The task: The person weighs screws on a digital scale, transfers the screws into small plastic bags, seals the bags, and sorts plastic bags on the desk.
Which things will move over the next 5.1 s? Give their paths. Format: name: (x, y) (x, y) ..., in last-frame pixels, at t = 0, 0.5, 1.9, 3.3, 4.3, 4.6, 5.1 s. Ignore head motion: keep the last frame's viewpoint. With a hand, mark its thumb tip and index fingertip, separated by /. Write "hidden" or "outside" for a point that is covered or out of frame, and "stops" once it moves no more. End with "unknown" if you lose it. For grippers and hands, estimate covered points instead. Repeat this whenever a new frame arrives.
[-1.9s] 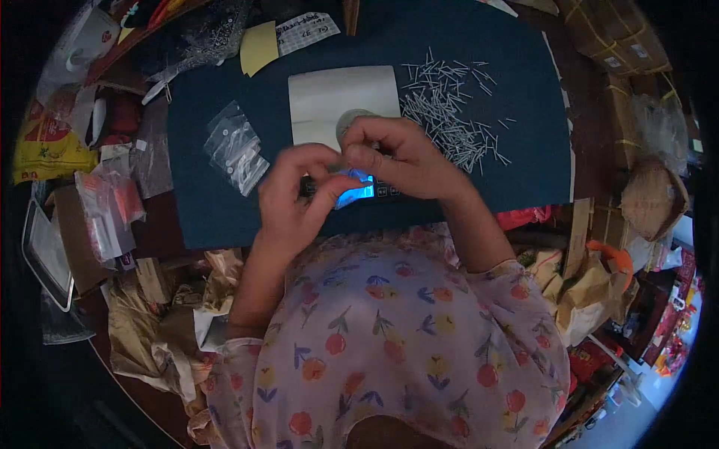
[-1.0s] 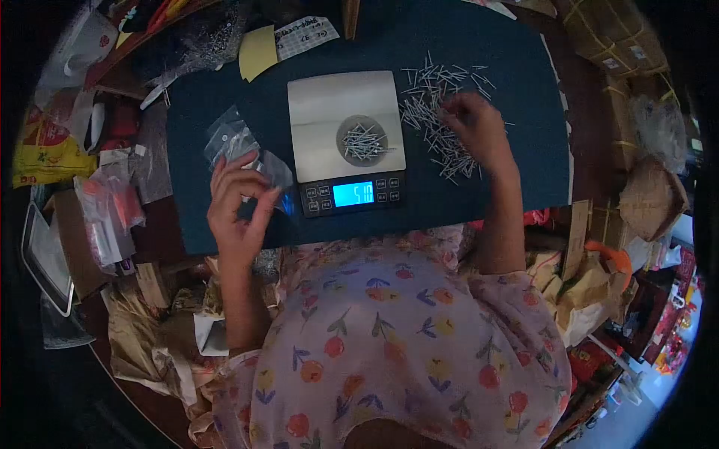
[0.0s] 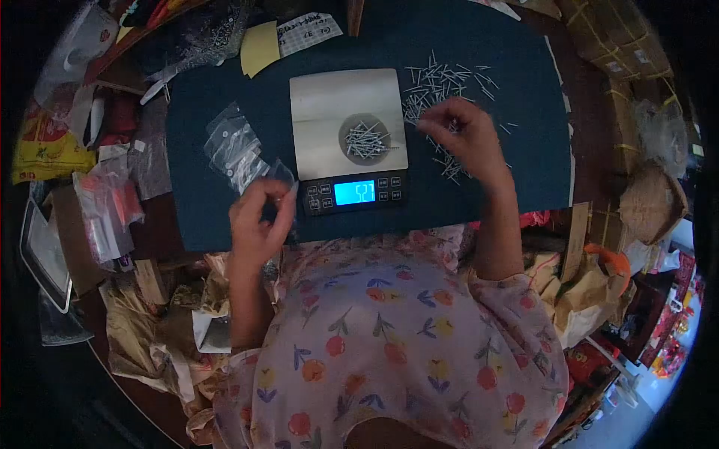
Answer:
small clear zip bag: (283, 189) (287, 165) (317, 169) hidden hidden hidden hidden
bunch of silver screws: (365, 139) (365, 139) (313, 183) hidden hidden hidden hidden
bunch of silver screws: hidden hidden hidden hidden (467, 124) (393, 116) (352, 132)
left hand: (288, 193)/(283, 192) (292, 189)/(287, 184) (310, 185)/(306, 182) (252, 263)/(249, 260) (274, 213)/(273, 201) (281, 215)/(278, 203) (255, 182)/(257, 168)
right hand: (422, 130)/(429, 119) (394, 153)/(400, 109) (380, 153)/(384, 109) (460, 178)/(469, 130) (461, 130)/(459, 116) (397, 127)/(389, 112) (444, 125)/(445, 106)

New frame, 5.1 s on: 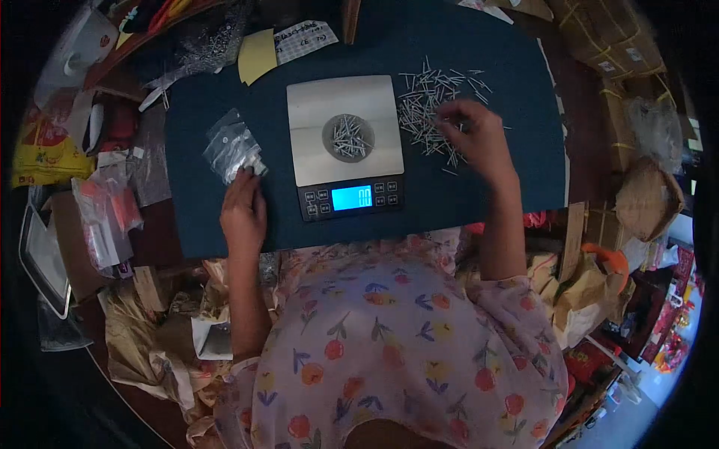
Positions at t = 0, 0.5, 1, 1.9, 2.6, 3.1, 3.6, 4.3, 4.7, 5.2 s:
small translucent plastic cup: (348, 138) (348, 138) (348, 138) (348, 138) (348, 138) (348, 138) (351, 138) (369, 178) (357, 136) (351, 139)
small clear zip bag: hidden (253, 166) (270, 169) (338, 221) (289, 201) (307, 204) (303, 182) (341, 187) (319, 187) (326, 214)
stack of clear zip bags: (234, 147) (244, 150) (246, 156) stops
bunch of silver screws: (348, 137) (348, 137) (348, 137) (348, 137) (348, 137) (348, 137) (352, 137) (346, 184) (319, 192) (324, 216)
left hand: (254, 188)/(256, 174) (255, 189)/(256, 182) (264, 190)/(272, 171) (336, 238)/(320, 242) (280, 209)/(268, 221) (307, 225)/(297, 226) (307, 204)/(302, 197) (339, 206)/(339, 199) (312, 196)/(305, 192) (338, 218)/(334, 200)
right hand: (439, 129)/(439, 110) (444, 129)/(445, 121) (397, 134)/(394, 122) (405, 174)/(403, 190) (449, 171)/(455, 169) (388, 168)/(390, 130) (354, 166)/(356, 118) (380, 201)/(347, 161) (369, 158)/(371, 115) (353, 214)/(356, 206)

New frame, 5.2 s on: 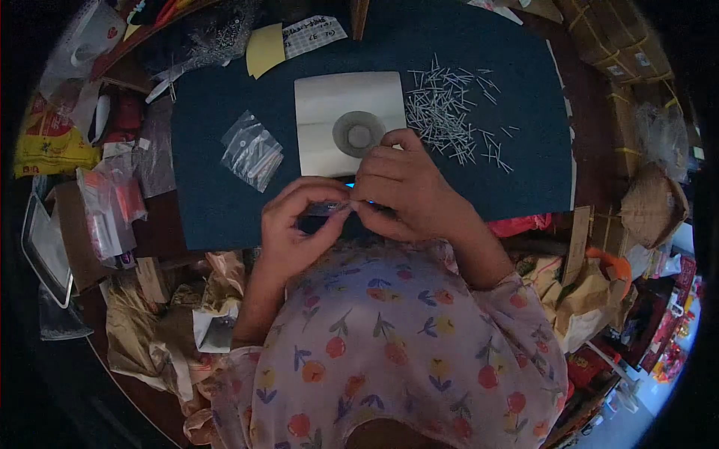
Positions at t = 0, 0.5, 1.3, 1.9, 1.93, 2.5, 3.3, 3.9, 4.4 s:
small clear zip bag: (330, 209) (349, 217) hidden hidden hidden hidden hidden hidden hidden
small clear zip bag: hidden hidden hidden hidden hidden hidden (260, 147) (264, 158) (290, 211)
bunch of silver screws: (328, 210) (349, 218) hidden hidden hidden hidden hidden hidden hidden
bunch of silver screws: hidden hidden (430, 117) (421, 106) (407, 110) (352, 136) stops
left hand: (342, 213)/(339, 195) (327, 237)/(318, 227) (271, 233)/(265, 218) (277, 217)/(275, 204) (278, 217)/(275, 203) (285, 197)/(283, 185) (266, 179)/(264, 168) (262, 183)/(263, 176) (290, 208)/(284, 208)
right hand: (357, 209)/(361, 201) (371, 228)/(378, 217) (438, 129)/(432, 106) (420, 115)/(412, 94) (409, 119)/(401, 98) (399, 115)/(393, 107) (402, 202)/(403, 188) (367, 233)/(366, 220) (375, 219)/(369, 215)

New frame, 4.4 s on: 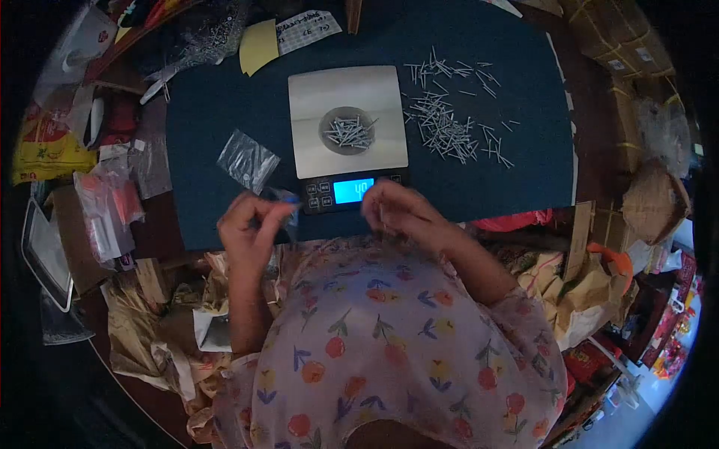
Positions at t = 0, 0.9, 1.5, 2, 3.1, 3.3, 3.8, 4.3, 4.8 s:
small clear zip bag: (285, 211) (304, 221) (315, 207) (298, 211) (302, 207) (303, 207) (309, 202) stops
left hand: (285, 208)/(279, 208) (293, 227)/(277, 234) (305, 227)/(295, 227) (298, 221)/(292, 219) (304, 219)/(299, 220) (305, 220)/(300, 220) (311, 217)/(305, 218) stops
right hand: (371, 219)/(365, 214) (340, 138)/(350, 120) (361, 123)/(360, 119) (410, 98)/(406, 104) (342, 156)/(335, 141) (344, 149)/(339, 138) (349, 139)/(346, 130) (346, 144)/(345, 131) (346, 145)/(347, 131)

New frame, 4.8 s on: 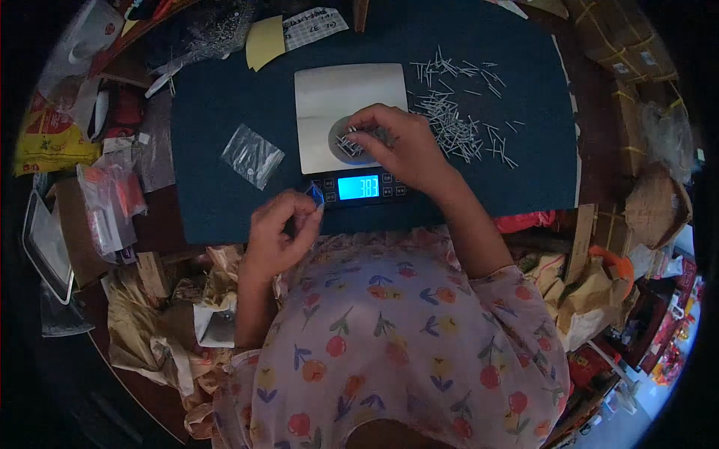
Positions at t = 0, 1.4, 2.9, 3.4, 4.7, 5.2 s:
small clear zip bag: (315, 196) (316, 198) (312, 194) (302, 193) (345, 223) (279, 178)
left hand: (316, 213)/(311, 211) (318, 212)/(314, 211) (317, 210)/(311, 208) (307, 209)/(301, 207) (347, 230)/(349, 208) (308, 179)/(300, 147)
right hand: (352, 140)/(353, 126) (366, 140)/(362, 123) (448, 132)/(458, 112) (470, 121)/(471, 111) (375, 220)/(367, 209) (376, 159)/(370, 102)

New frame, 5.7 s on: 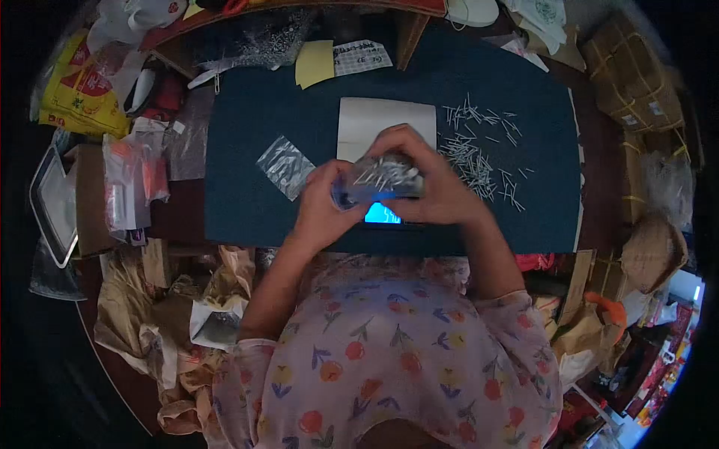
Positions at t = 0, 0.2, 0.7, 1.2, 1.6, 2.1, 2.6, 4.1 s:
small translucent plastic cup: (388, 177) (369, 201) (396, 156) (396, 158) (396, 158) (396, 158) (396, 158) hidden
small clear zip bag: (346, 194) (349, 203) (342, 195) (376, 218) (375, 217) (390, 222) hidden hidden
bunch of silver screws: (384, 175) (353, 202) (342, 197) (375, 220) (368, 219) (390, 223) hidden hidden
left hand: (368, 201)/(355, 170) (378, 202)/(365, 169) (379, 207)/(362, 173) (396, 240)/(400, 214) (387, 224)/(387, 209) (376, 231)/(365, 227) (275, 257)/(271, 256) (310, 224)/(309, 216)
right hand: (383, 208)/(376, 157) (376, 208)/(350, 180) (395, 189)/(400, 139) (405, 205)/(408, 189) (408, 222)/(416, 216) (406, 239)/(419, 229) (473, 211)/(482, 164) (368, 144)/(379, 142)

